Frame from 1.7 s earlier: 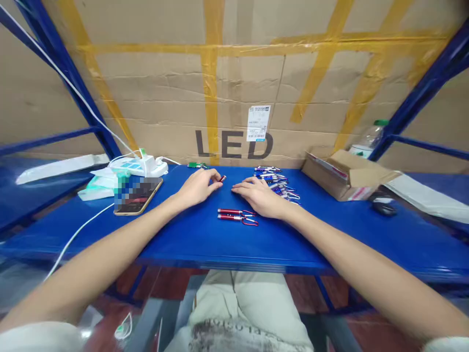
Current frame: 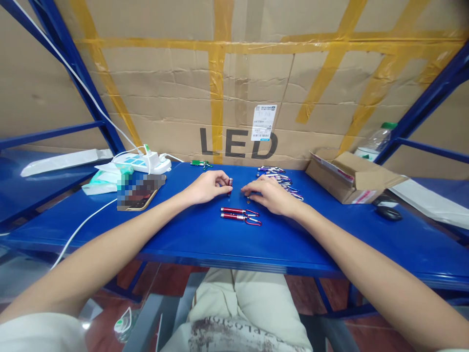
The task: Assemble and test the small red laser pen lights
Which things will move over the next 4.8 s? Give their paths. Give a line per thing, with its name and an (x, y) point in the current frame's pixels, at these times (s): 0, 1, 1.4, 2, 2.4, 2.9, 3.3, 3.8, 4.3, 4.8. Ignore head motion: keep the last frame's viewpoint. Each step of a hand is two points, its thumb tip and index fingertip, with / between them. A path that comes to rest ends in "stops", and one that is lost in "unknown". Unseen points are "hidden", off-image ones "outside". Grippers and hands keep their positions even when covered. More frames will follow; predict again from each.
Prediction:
red laser pen body: (230, 183) (230, 185) (232, 186) (232, 185) (232, 185) (239, 193) (240, 192) (241, 191) (241, 185) (238, 198)
left hand: (235, 190)/(230, 186) (235, 191)/(231, 187) (237, 192)/(232, 188) (237, 193)/(232, 188) (236, 193)/(232, 188) (239, 197)/(241, 194) (241, 198)/(242, 195) (240, 195)/(243, 191) (239, 187)/(245, 184) (237, 196)/(242, 199)
right hand: (250, 195)/(241, 194) (249, 192)/(237, 190) (250, 194)/(239, 190) (254, 196)/(241, 193) (248, 203)/(239, 197) (247, 187)/(242, 177) (245, 189)/(241, 180) (251, 184)/(246, 177) (255, 196)/(249, 195) (253, 197)/(249, 197)

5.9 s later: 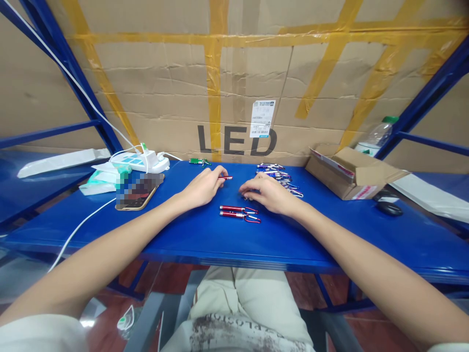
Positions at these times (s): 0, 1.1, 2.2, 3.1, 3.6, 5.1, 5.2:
red laser pen body: (226, 178) (238, 191) (238, 190) (237, 184) (234, 189) (230, 181) (230, 183)
left hand: (224, 179)/(228, 177) (242, 201)/(239, 191) (241, 196)/(240, 191) (237, 189)/(241, 183) (232, 187)/(236, 189) (233, 188)/(229, 183) (234, 190)/(230, 184)
right hand: (244, 195)/(239, 197) (247, 185)/(240, 173) (246, 187)/(237, 176) (251, 184)/(246, 181) (248, 191)/(241, 190) (245, 199)/(239, 195) (245, 199)/(240, 196)

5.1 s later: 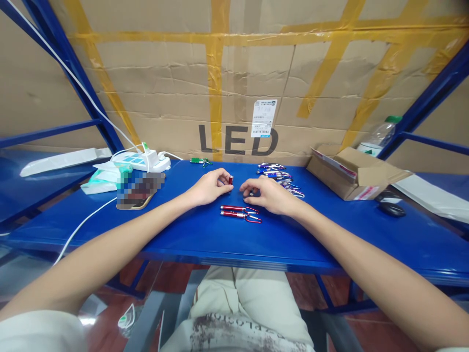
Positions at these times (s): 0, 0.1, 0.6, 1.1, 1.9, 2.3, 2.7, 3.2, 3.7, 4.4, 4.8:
red laser pen body: (231, 181) (231, 183) (237, 186) (240, 190) (239, 190) (240, 191) (238, 187) stops
silver button battery: (252, 199) (252, 199) (252, 199) (252, 199) (252, 199) (252, 199) (250, 196) (247, 192) (244, 187) hidden hidden
left hand: (234, 187)/(230, 183) (235, 189)/(231, 184) (241, 193)/(239, 187) (244, 197)/(242, 192) (242, 195)/(242, 191) (242, 193)/(244, 192) (240, 192)/(240, 187) stops
right hand: (246, 199)/(240, 195) (246, 199)/(241, 196) (248, 185)/(242, 176) (246, 186)/(240, 175) (246, 187)/(238, 177) (254, 184)/(247, 176) (255, 197)/(247, 193) (255, 197)/(247, 193) (248, 188)/(240, 176) (254, 184)/(245, 173) (255, 187)/(246, 183)

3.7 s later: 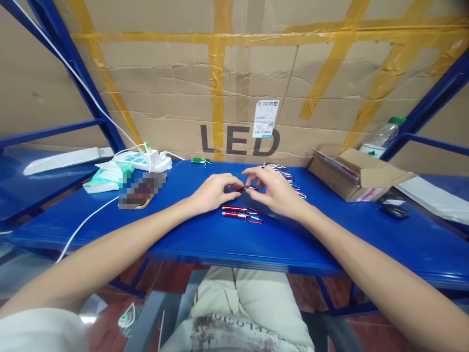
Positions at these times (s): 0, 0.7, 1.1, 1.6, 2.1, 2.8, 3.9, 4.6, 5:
silver button battery: (253, 195) (253, 195) (253, 195) hidden hidden (245, 186) hidden hidden hidden
right hand: (250, 189)/(241, 177) (256, 184)/(247, 174) (256, 188)/(248, 183) (256, 194)/(248, 193) (254, 195)/(247, 191) (248, 186)/(242, 180) (256, 187)/(250, 186) (255, 187)/(254, 189) (250, 181)/(251, 183)

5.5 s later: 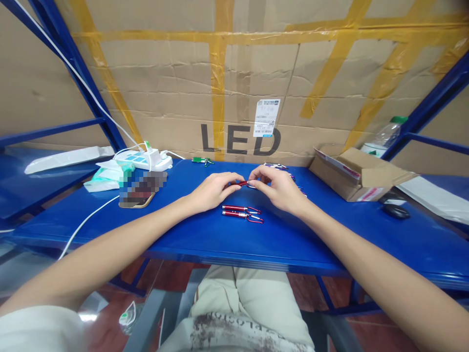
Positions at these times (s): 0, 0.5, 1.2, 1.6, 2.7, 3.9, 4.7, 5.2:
left hand: (242, 186)/(246, 184) (242, 184)/(243, 190) (243, 183)/(242, 193) (247, 184)/(244, 197) (240, 184)/(243, 183) (241, 184)/(242, 184) (241, 182)/(242, 185) (242, 186)/(238, 186)

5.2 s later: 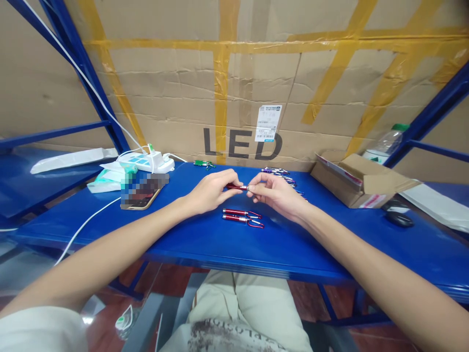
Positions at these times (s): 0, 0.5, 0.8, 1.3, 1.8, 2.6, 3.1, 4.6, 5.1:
right hand: (246, 188)/(251, 189) (248, 186)/(251, 191) (245, 187)/(253, 194) (247, 184)/(251, 190) (248, 187)/(252, 195) (250, 182)/(253, 194) (256, 192)/(252, 191) (247, 191)/(246, 190) (249, 186)/(247, 183)

